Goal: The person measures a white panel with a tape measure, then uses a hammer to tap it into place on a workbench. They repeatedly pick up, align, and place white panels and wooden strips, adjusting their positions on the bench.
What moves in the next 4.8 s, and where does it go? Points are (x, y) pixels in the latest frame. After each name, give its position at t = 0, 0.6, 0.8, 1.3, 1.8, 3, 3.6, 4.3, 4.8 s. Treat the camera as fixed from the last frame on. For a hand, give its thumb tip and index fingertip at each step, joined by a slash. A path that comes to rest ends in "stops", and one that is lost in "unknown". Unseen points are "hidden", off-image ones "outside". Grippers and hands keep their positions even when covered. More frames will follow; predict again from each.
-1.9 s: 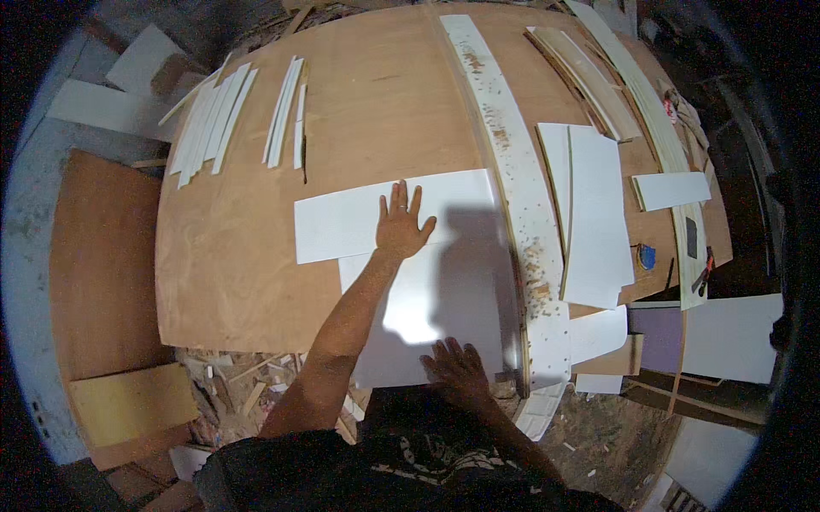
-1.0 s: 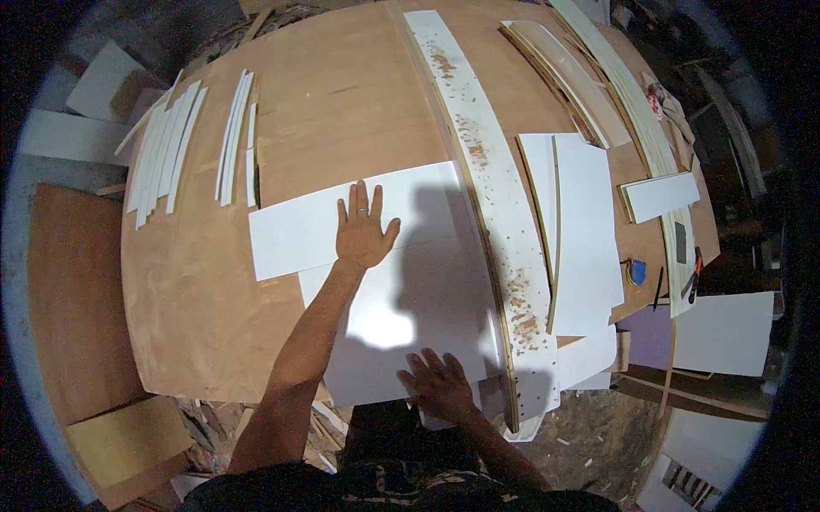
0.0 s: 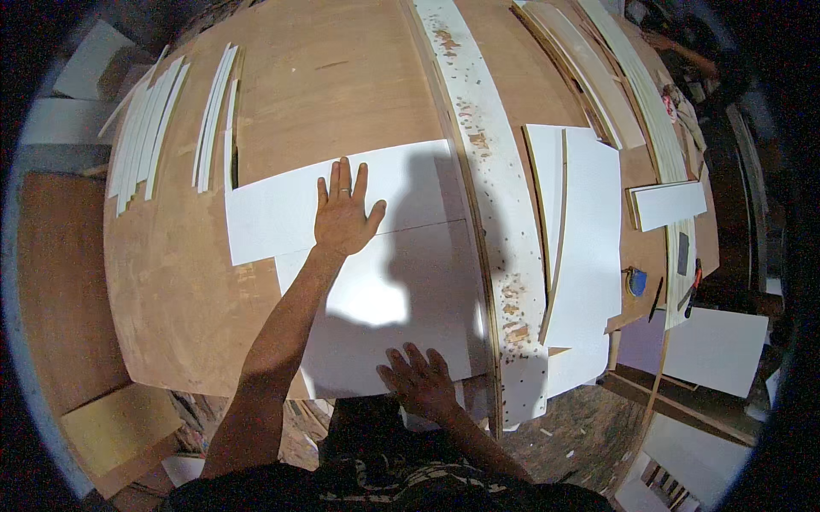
wide white rectangular board: (342, 200) (341, 191) (341, 188) (338, 178) (336, 169) (332, 146) (335, 83) (331, 62) (476, 102)
large square white panel: (386, 311) (378, 304) (378, 301) (374, 290) (373, 281) (371, 247) (357, 160) (360, 167) (351, 175)
right hand: (392, 390)/(382, 366) (388, 378)/(383, 353) (382, 381)/(381, 348) (381, 380)/(380, 341) (387, 366)/(381, 328) (383, 341)/(388, 297) (365, 252)/(368, 217) (365, 242)/(354, 214) (346, 236)/(347, 209)

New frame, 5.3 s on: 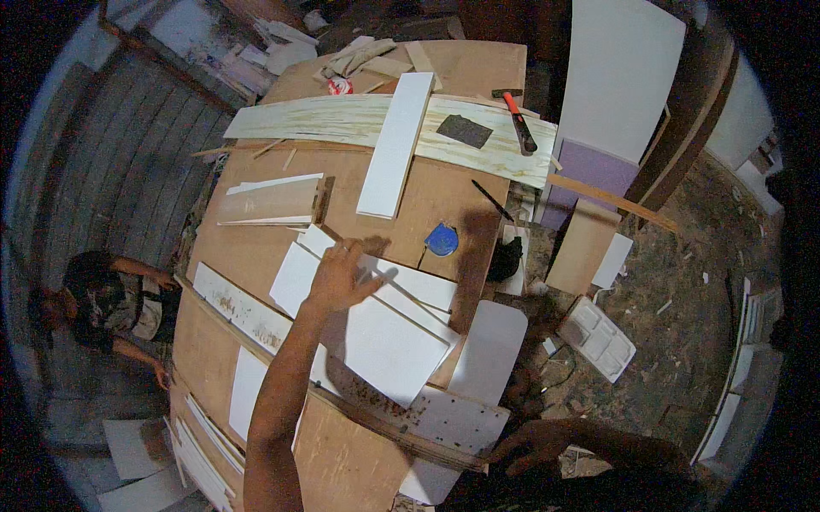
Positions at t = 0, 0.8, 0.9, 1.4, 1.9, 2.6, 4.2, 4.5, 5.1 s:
large square white panel: (256, 397) (256, 397) (256, 397) (256, 397) (256, 397) (256, 397) (283, 405) (327, 436) (381, 473)
narrow white board: (395, 142) (410, 179) (420, 203) (406, 377) (370, 501) (380, 493) (471, 275) (411, 266) (363, 401)
narrow white board: hidden (393, 181) (401, 207) (429, 355) (382, 487) (389, 484) hidden hidden hidden
left hand: (385, 279)/(371, 242) (404, 223)/(420, 229) (425, 275)/(440, 274) (482, 478)/(438, 446) (376, 504)/(325, 468) (362, 503)/(336, 466) (270, 352)/(248, 355) (311, 376)/(285, 381) (348, 422)/(327, 418)
right hand: (505, 477)/(483, 466) (539, 348)/(525, 319) (513, 288)/(508, 260) (429, 436)/(422, 384) outside/(399, 490) outside/(401, 481) (525, 358)/(529, 319) (477, 349)/(473, 312) (441, 419)/(426, 397)

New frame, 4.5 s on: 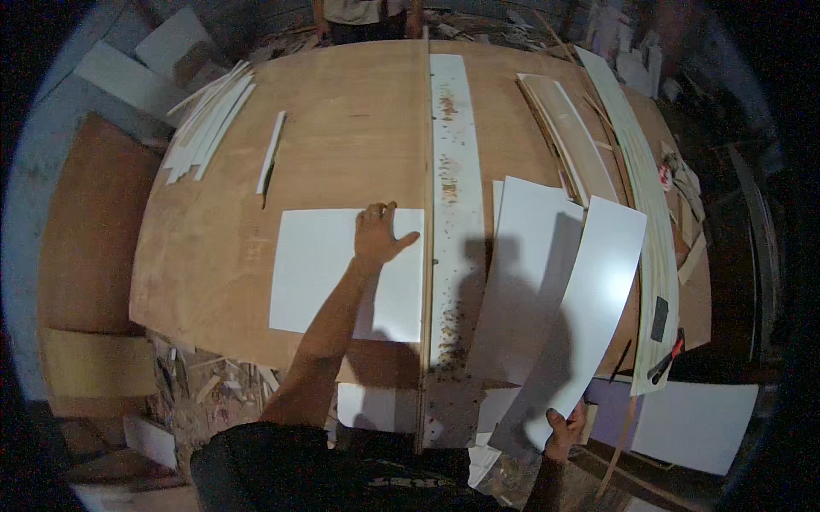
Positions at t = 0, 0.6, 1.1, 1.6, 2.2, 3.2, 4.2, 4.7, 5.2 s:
large square white panel: (347, 273) (341, 353) (338, 365) (357, 343) (361, 350) (354, 392) (366, 373) (357, 374) (350, 382)
narrow white board: (587, 326) (449, 328) (291, 318) (231, 301) (239, 293) (331, 295) stops
narrow white board: hidden hidden (292, 324) (236, 308) (227, 306) (183, 309) stops
left hand: (416, 236)/(391, 204) (400, 306)/(382, 274) (245, 318)/(262, 315) (196, 320)/(215, 323) (215, 332)/(204, 290) (311, 321)/(313, 266) (359, 320)/(357, 276) (286, 331)/(282, 328) (289, 336)/(282, 328)
right hand: (553, 412)/(565, 390) (476, 409)/(483, 383) (366, 315)/(375, 292) (324, 403)/(323, 401) (330, 400)/(324, 400) (347, 436)/(345, 428) (367, 416)/(357, 402) (372, 437)/(378, 426) (342, 448)/(347, 432)

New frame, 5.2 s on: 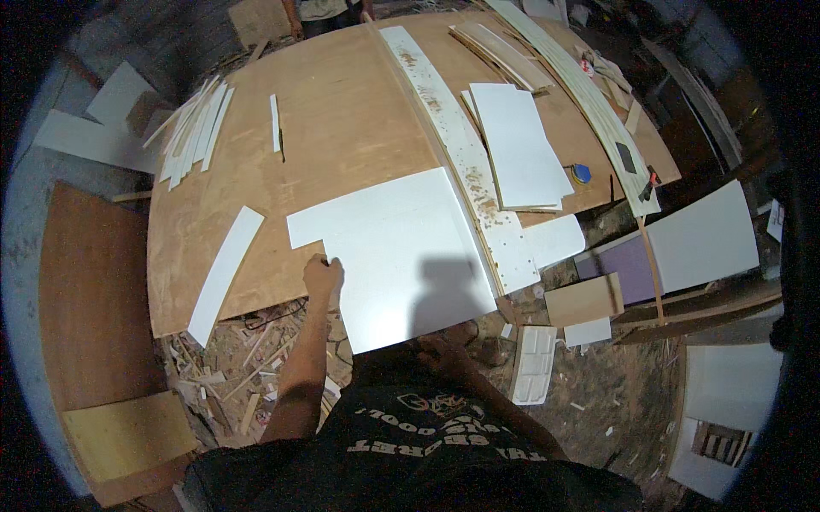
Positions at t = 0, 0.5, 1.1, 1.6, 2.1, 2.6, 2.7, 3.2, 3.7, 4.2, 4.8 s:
large square white panel: (410, 275) (414, 275) (410, 279) (408, 274) (411, 273) (416, 275) (416, 275) (411, 272) (408, 271) (412, 272) (392, 225)
narrow white board: (369, 205) (370, 208) (371, 209) (266, 204) (368, 198) (371, 209) (370, 209) (368, 205) (371, 204) (370, 205) (358, 165)
left hand: (338, 261)/(327, 261) (404, 203)/(389, 177) (412, 199)/(396, 182) (231, 201)/(238, 205) (343, 206)/(345, 226) (385, 209)/(373, 185) (386, 209)/(372, 186) (383, 216)/(371, 190) (343, 275)/(330, 273) (402, 213)/(388, 187) (392, 160)/(377, 139)
right hand: (423, 356)/(422, 337) (418, 341)/(411, 315) (424, 341)/(417, 316) (422, 342)/(415, 312) (425, 332)/(416, 310) (423, 339)/(418, 314) (421, 341)/(417, 314) (419, 343)/(421, 316) (428, 337)/(426, 316) (418, 334)/(415, 311) (402, 286)/(398, 256)

